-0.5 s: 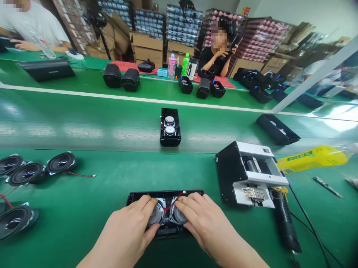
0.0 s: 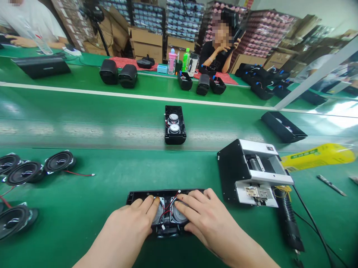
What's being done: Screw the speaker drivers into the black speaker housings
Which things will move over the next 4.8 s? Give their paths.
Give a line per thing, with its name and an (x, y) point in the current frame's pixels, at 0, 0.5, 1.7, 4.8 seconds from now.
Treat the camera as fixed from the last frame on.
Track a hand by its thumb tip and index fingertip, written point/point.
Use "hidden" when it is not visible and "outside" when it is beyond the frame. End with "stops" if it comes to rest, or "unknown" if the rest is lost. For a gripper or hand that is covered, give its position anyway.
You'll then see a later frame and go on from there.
round speaker driver with red wire: (156, 211) (156, 211) (156, 211) (212, 238)
round speaker driver with red wire: (179, 211) (180, 209) (180, 209) (230, 241)
black electric screwdriver with yellow cord: (288, 218) (288, 218) (288, 218) outside
right hand: (184, 226)/(176, 206) (183, 218)/(179, 204) (183, 219)/(179, 205) outside/(350, 172)

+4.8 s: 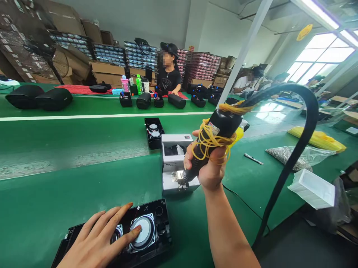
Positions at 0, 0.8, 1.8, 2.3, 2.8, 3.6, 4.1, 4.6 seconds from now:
black electric screwdriver with yellow cord: (210, 141) (196, 147) (163, 154) (156, 159) (149, 169) (227, 139) (223, 140) (231, 147)
black rectangular speaker housing: hidden (119, 243) (119, 243) (119, 244) (119, 243) (122, 243) (122, 243) (127, 244)
right hand: (222, 145)/(195, 135) (199, 164)/(167, 145) (164, 174)/(151, 171) (159, 178)/(148, 178) (154, 190)/(142, 186) (243, 143)/(207, 132) (233, 144)/(202, 135) (248, 153)/(204, 133)

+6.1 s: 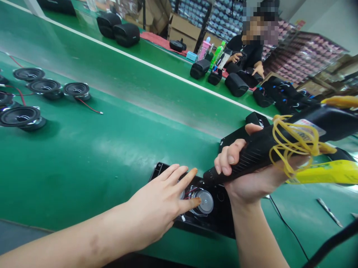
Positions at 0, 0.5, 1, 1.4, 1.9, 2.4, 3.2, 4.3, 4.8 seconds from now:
black electric screwdriver with yellow cord: (277, 143) (273, 147) (285, 153) (271, 155) outside outside outside outside outside
black rectangular speaker housing: (192, 201) (192, 201) (192, 200) (193, 199) (184, 200) (189, 201) (190, 200) stops
left hand: (176, 216)/(202, 199) (177, 214)/(203, 199) (178, 213)/(202, 198) (175, 220)/(201, 200) (174, 218)/(198, 204) (179, 214)/(202, 204) (182, 207)/(202, 204) (174, 198)/(203, 204) (175, 200)/(201, 204)
right hand: (325, 151)/(250, 129) (310, 157)/(241, 134) (300, 178)/(229, 147) (283, 177)/(223, 146) unknown

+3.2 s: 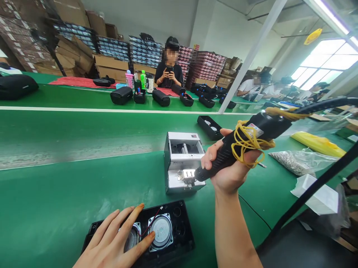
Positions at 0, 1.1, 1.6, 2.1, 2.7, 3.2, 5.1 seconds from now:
black electric screwdriver with yellow cord: (238, 146) (239, 143) (235, 145) (240, 150) (214, 159) (142, 163) (247, 134)
left hand: (138, 252)/(154, 233) (129, 247)/(154, 233) (129, 249)/(154, 233) (111, 252)/(126, 222) (119, 253)/(131, 225) (124, 252)/(135, 225) unknown
right hand: (271, 148)/(223, 133) (266, 146)/(221, 132) (259, 150)/(217, 138) (264, 157)/(216, 136) (241, 147)/(190, 135) (149, 172)/(123, 160) (265, 140)/(221, 128)

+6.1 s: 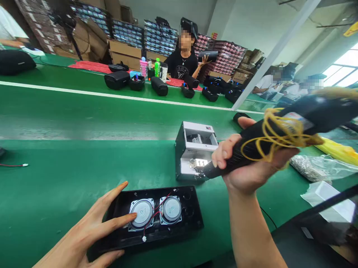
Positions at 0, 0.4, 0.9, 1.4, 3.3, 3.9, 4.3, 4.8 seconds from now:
black electric screwdriver with yellow cord: (271, 138) (173, 123) (128, 147) (122, 147) (259, 132) (252, 138) (302, 154) (263, 195)
left hand: (116, 237)/(134, 214) (121, 240)/(138, 214) (125, 240)/(141, 211) (125, 240)/(142, 211) (147, 252)/(160, 210) (153, 233)/(173, 205) (155, 225)/(174, 208) (159, 232)/(175, 211)
right hand: (317, 144)/(240, 121) (194, 115)/(142, 110) (133, 149)/(115, 140) (125, 153)/(110, 143) (278, 141)/(234, 124) (276, 143)/(231, 125) outside/(271, 127) (279, 213)/(241, 172)

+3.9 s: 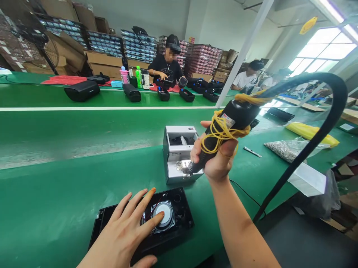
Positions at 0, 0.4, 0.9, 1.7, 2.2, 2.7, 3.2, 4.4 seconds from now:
black electric screwdriver with yellow cord: (220, 136) (254, 145) (227, 188) (218, 188) (212, 201) (217, 195) (233, 128) (207, 190)
left hand: (147, 245)/(164, 212) (147, 236)/(165, 215) (152, 244)/(166, 218) (152, 243)/(166, 217) (155, 246)/(165, 219) (155, 244)/(166, 218) (137, 238)/(162, 213) (145, 252)/(159, 218)
right hand: (236, 138)/(203, 125) (309, 147)/(230, 124) (238, 202)/(211, 170) (236, 196)/(196, 172) (217, 203)/(190, 193) (232, 198)/(198, 180) (249, 126)/(213, 121) (246, 175)/(217, 146)

